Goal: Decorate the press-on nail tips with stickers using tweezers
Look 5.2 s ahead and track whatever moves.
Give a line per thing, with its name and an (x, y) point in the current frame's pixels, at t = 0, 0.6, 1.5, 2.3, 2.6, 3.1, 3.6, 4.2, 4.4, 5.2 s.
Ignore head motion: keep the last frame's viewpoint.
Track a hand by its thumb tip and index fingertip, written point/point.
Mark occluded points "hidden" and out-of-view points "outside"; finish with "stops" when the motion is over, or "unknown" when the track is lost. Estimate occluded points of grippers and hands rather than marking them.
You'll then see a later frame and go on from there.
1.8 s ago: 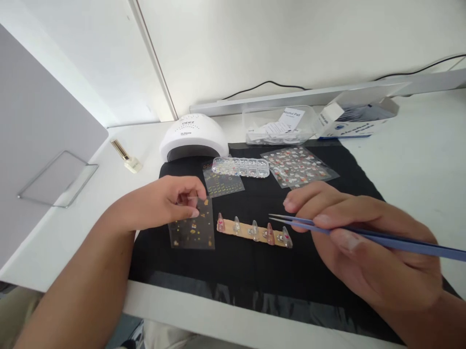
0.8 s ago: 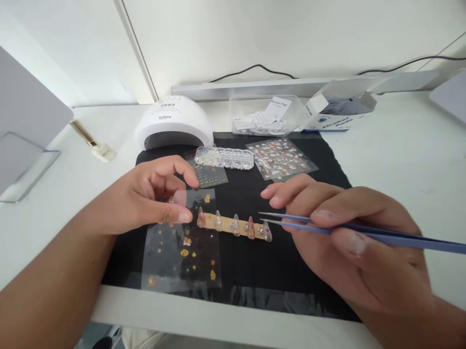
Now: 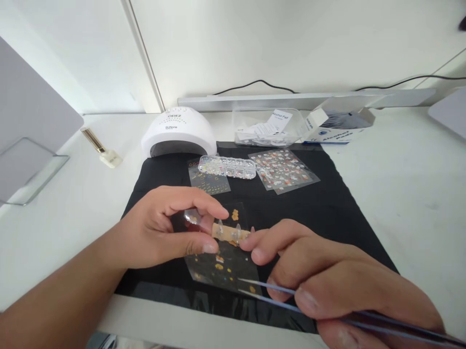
blue tweezers: hidden (365, 310) (353, 313) (345, 318) (344, 291) (327, 275) (322, 290) (317, 289) (317, 290) (318, 293)
clear sheet of gold stickers: (222, 247) (222, 251) (224, 249) (222, 252) (223, 252) (231, 254) (231, 257) (226, 256) stops
left hand: (220, 248)/(229, 222) (221, 243)/(225, 230) (211, 229)/(237, 220) (226, 249)/(241, 239) (233, 254)/(247, 246) (233, 253)/(242, 241) (235, 254)/(236, 249) (238, 263)/(237, 254) (238, 263)/(235, 254) (240, 266)/(234, 261)

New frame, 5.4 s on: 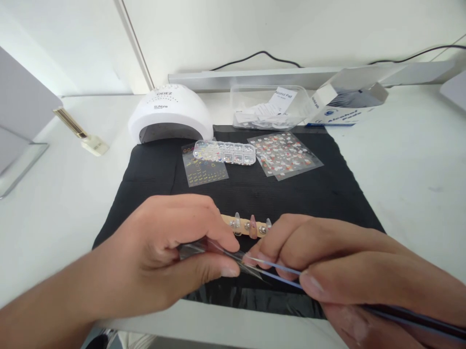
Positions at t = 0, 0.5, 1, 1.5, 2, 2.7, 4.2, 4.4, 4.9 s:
blue tweezers: hidden hidden hidden hidden hidden (350, 279) hidden hidden (346, 235)
clear sheet of gold stickers: (224, 253) (223, 258) (223, 260) (222, 262) (221, 263) (219, 269) (192, 184) (178, 175) (180, 171)
tiny gold sticker: hidden hidden hidden hidden hidden (243, 281) (275, 257) (260, 227) hidden
left hand: (240, 261)/(233, 259) (242, 270)/(233, 270) (238, 269)/(232, 271) (243, 275)/(232, 276) (241, 277)/(229, 277) (241, 283)/(233, 292) (186, 158)/(180, 161) (173, 157)/(170, 157) (215, 212)/(224, 196)

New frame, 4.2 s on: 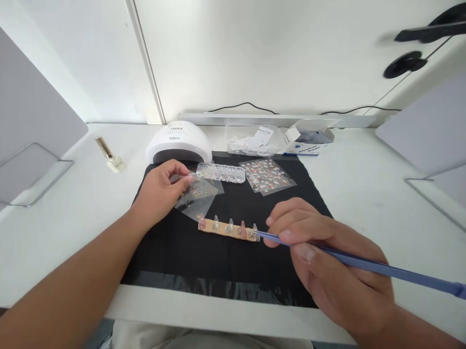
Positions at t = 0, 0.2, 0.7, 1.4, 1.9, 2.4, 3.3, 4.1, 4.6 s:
blue tweezers: (349, 260) (335, 249) (299, 229) (288, 227) (285, 227) (285, 230) (282, 240) stops
clear sheet of gold stickers: (195, 197) (183, 190) stops
tiny gold sticker: (251, 232) (245, 222) hidden hidden hidden hidden (235, 234) stops
left hand: (193, 176)/(188, 179) (182, 175)/(179, 175) (214, 218)/(221, 206) (233, 233)/(233, 228) (233, 236)/(231, 225) (228, 233)/(229, 227) (228, 235)/(225, 239) (228, 236)/(224, 246) (230, 237)/(225, 243)
right hand: (293, 240)/(277, 240) (283, 228)/(273, 231) (260, 222)/(252, 226) (260, 222)/(254, 228) (261, 224)/(251, 230) (261, 228)/(252, 229) (262, 239)/(253, 237) (263, 242)/(254, 242) (260, 236)/(254, 241)

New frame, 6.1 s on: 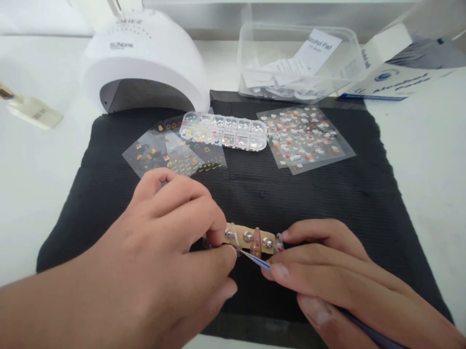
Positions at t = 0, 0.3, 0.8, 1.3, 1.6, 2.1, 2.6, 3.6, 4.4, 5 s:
blue tweezers: (339, 309) (344, 311) hidden hidden hidden hidden hidden hidden (375, 269) (365, 265)
tiny gold sticker: (239, 250) (240, 250) (253, 285) (251, 289) (248, 291) (239, 297) (238, 297) (239, 253) stops
left hand: (224, 260)/(217, 271) (225, 254)/(222, 266) (230, 275)/(250, 289) (235, 276)/(240, 308) (230, 279)/(234, 312) (220, 278)/(222, 311) (218, 277)/(220, 314) (225, 249)/(234, 244) (228, 241)/(226, 240) (217, 252)/(220, 252)
right hand: (291, 273)/(267, 279) (298, 281)/(277, 286) unknown

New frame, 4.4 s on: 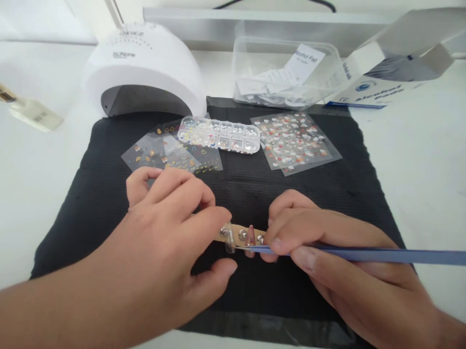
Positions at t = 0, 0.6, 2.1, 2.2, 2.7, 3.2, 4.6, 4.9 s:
blue tweezers: (353, 255) (345, 252) (352, 251) (352, 251) (354, 250) (392, 232) (440, 232) (442, 231)
left hand: (224, 238)/(222, 238) (213, 248)/(216, 248) (212, 246)/(229, 263) (212, 247)/(228, 266) (215, 247)/(215, 268) (215, 250)/(225, 261) (213, 238)/(237, 252) (215, 241)/(235, 254)
right hand: (284, 237)/(271, 260) (282, 237)/(271, 262) (281, 240)/(266, 261) (279, 239)/(266, 260) (276, 235)/(266, 254) (352, 213)/(327, 228) (330, 201)/(344, 214) (331, 201)/(346, 215)

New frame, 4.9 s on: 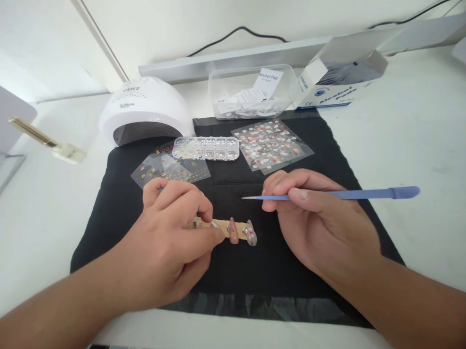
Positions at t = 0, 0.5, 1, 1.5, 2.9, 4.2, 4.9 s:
blue tweezers: (335, 195) (335, 195) (333, 195) (331, 194) (362, 202) hidden hidden
clear sheet of gold stickers: (157, 172) (157, 172) (157, 172) (157, 172) (162, 174) (189, 264) (196, 261)
left hand: (203, 230)/(220, 240) (213, 231)/(205, 223) (217, 227)/(209, 224) (182, 199)/(181, 173) (153, 157)/(149, 134) (191, 256)/(173, 218) (191, 234)/(184, 205)
right hand: (279, 187)/(281, 194) (279, 187)/(282, 194) (278, 190)/(279, 195) (277, 185)/(276, 196) (302, 191)/(286, 200) unknown

